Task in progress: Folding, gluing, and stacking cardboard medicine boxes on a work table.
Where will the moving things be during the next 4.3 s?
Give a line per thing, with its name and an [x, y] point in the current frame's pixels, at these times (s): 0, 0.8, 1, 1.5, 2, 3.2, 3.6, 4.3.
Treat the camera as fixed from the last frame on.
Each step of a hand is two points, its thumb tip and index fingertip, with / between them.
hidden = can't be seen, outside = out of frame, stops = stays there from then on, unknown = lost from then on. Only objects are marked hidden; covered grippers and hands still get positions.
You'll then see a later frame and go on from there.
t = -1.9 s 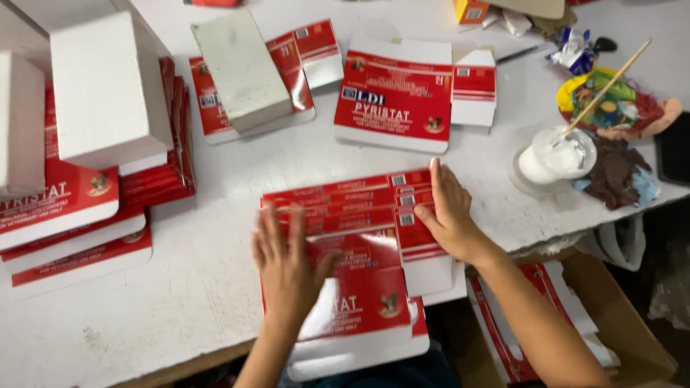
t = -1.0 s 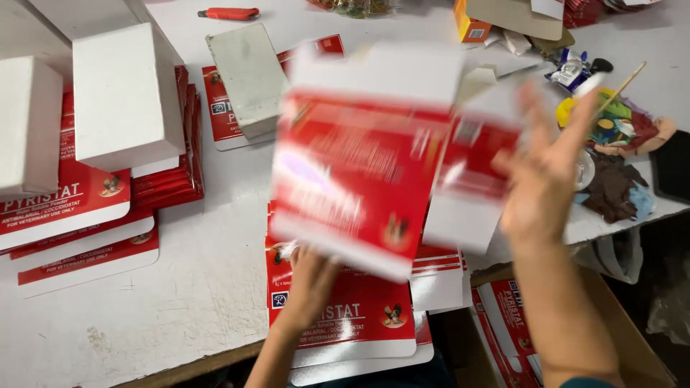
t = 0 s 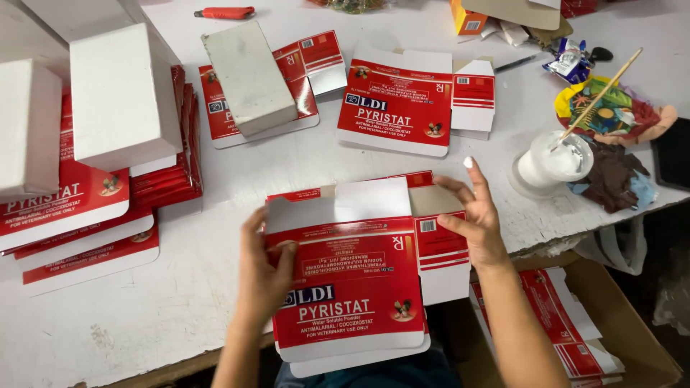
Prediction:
red Pyristat carton: [358, 269] [362, 273] [361, 273] [352, 278] [362, 296] [372, 296] [354, 279] [350, 272]
left hand: [297, 247]/[275, 214] [342, 261]/[283, 225] [339, 262]/[285, 228] [318, 264]/[289, 241] [287, 237]/[293, 240] [329, 245]/[289, 206] [327, 233]/[283, 200] [379, 277]/[363, 227]
right hand: [440, 216]/[464, 159] [345, 246]/[329, 200] [312, 247]/[295, 213] [442, 209]/[481, 167] [430, 203]/[430, 165] [468, 204]/[471, 156] [426, 207]/[448, 170] [423, 205]/[456, 154]

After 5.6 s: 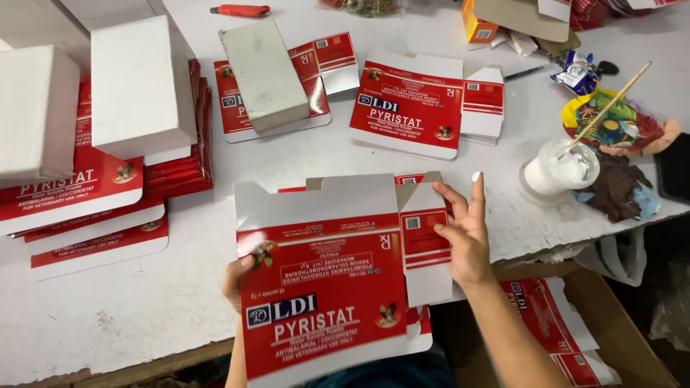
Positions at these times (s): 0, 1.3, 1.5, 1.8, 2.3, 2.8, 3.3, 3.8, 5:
red Pyristat carton: [340, 275] [373, 276] [370, 272] [374, 270] [371, 271] [371, 274] [371, 277] [366, 279] [370, 287]
left hand: [260, 280]/[253, 261] [352, 275]/[301, 222] [353, 274]/[299, 222] [352, 273]/[303, 225] [349, 274]/[296, 224] [351, 279]/[303, 227] [350, 269]/[291, 227] [347, 272]/[290, 247] [360, 265]/[310, 219]
right hand: [441, 226]/[477, 171] [467, 219]/[516, 177] [537, 181]/[577, 154] [533, 179]/[559, 171] [557, 190]/[562, 171] [451, 225]/[455, 196] [335, 255]/[320, 218] [393, 235]/[399, 193] [408, 259]/[404, 245]

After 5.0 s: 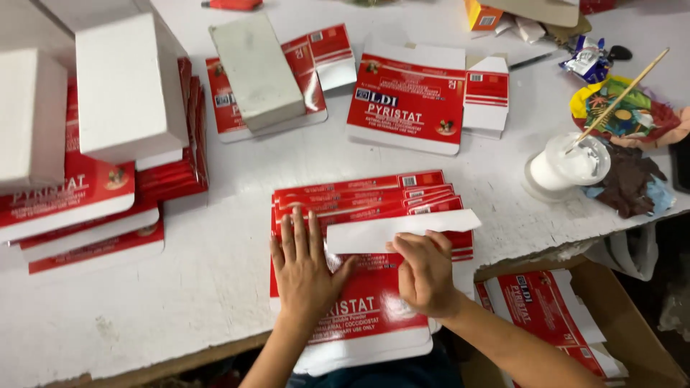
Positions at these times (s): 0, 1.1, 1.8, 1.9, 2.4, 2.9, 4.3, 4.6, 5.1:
red Pyristat carton: [420, 100] [420, 100] [437, 70] [459, 51] [352, 268] [379, 274] [371, 258] [374, 257] [376, 261]
left hand: [358, 260]/[306, 214] [355, 248]/[338, 212] [376, 266]/[372, 236] [377, 266]/[371, 235] [242, 253]/[268, 219] [297, 216]/[301, 204] [348, 264]/[298, 216] [348, 263]/[295, 216] [350, 263]/[304, 218]
right hand: [407, 253]/[402, 241] [440, 195]/[467, 146] [525, 57]/[577, 10] [558, 83]/[672, 41] [463, 227]/[502, 162] [484, 212]/[494, 169] [544, 173]/[568, 159] [555, 173]/[583, 156] [460, 208]/[476, 170]

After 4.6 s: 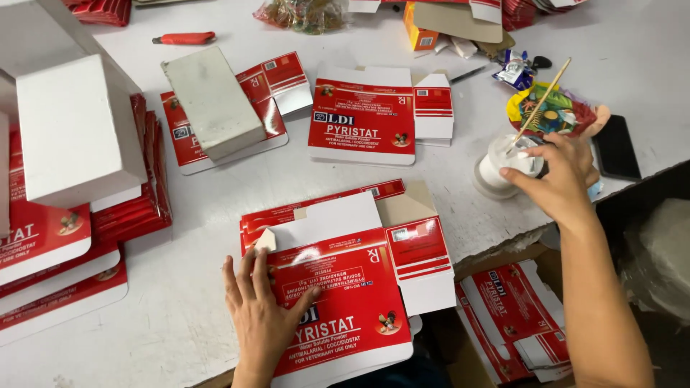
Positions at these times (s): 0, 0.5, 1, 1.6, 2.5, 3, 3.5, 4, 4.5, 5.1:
red Pyristat carton: [345, 283] [346, 287] [342, 291] [331, 293] [327, 302] [334, 299] [342, 301] [330, 301] [334, 295] [334, 290]
left hand: [318, 293]/[260, 253] [321, 293]/[270, 254] [321, 292]/[264, 250] [312, 293]/[256, 271] [246, 259]/[247, 257] [324, 279]/[270, 239] [307, 275]/[239, 243] [310, 267]/[258, 231] [364, 297]/[340, 253] [364, 291]/[340, 245]
right hand: [500, 183]/[522, 166] [419, 226]/[428, 189] [367, 249]/[359, 209] [356, 242]/[356, 201] [355, 217]/[353, 183] [353, 248]/[344, 230] [439, 208]/[448, 172] [394, 222]/[410, 185] [418, 148]/[463, 100] [434, 85]/[457, 48]

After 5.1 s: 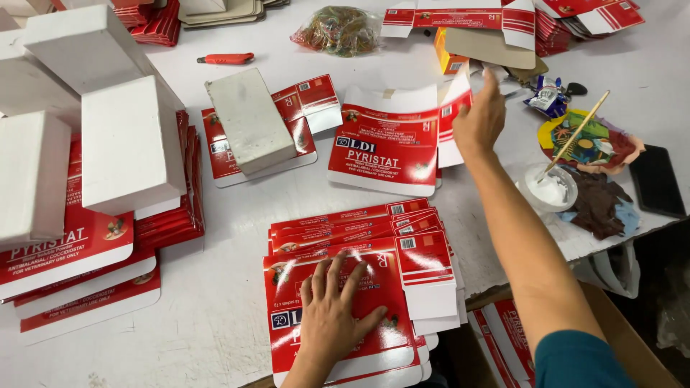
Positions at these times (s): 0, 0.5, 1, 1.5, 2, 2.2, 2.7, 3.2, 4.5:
red Pyristat carton: [397, 138] [328, 304] [361, 309] [347, 315] [356, 307] [362, 310] [365, 309] [362, 308] [335, 327]
left hand: [384, 311]/[362, 263] [293, 322]/[296, 300] [301, 271]/[304, 261] [257, 279]/[267, 276] [326, 301]/[277, 259] [329, 301]/[282, 265] [331, 303]/[280, 271] [328, 301]/[279, 271] [260, 284]/[254, 270]
right hand: [463, 107]/[489, 72] [437, 238]/[473, 183] [456, 250]/[463, 207] [446, 259]/[437, 228] [434, 251]/[461, 207] [434, 255]/[440, 217] [384, 284]/[377, 234] [319, 279]/[293, 251] [363, 241]/[356, 206]

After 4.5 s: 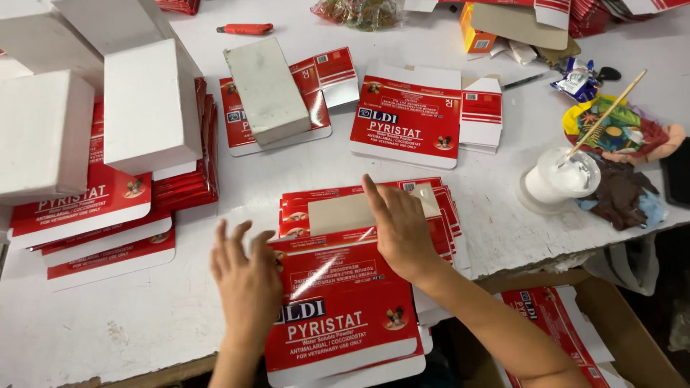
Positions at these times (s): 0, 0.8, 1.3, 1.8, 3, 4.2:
red Pyristat carton: [345, 296] [354, 295] [366, 295] [363, 297] [359, 295] [363, 290]
left hand: [274, 250]/[268, 236] [348, 273]/[299, 224] [314, 249]/[293, 214] [344, 260]/[303, 209] [355, 270]/[362, 231] [359, 272]/[365, 233]
right hand: [377, 213]/[372, 176] [376, 266]/[367, 242] [472, 208]/[474, 173] [434, 213]/[457, 178] [606, 218]/[618, 224] [579, 284]/[540, 272]

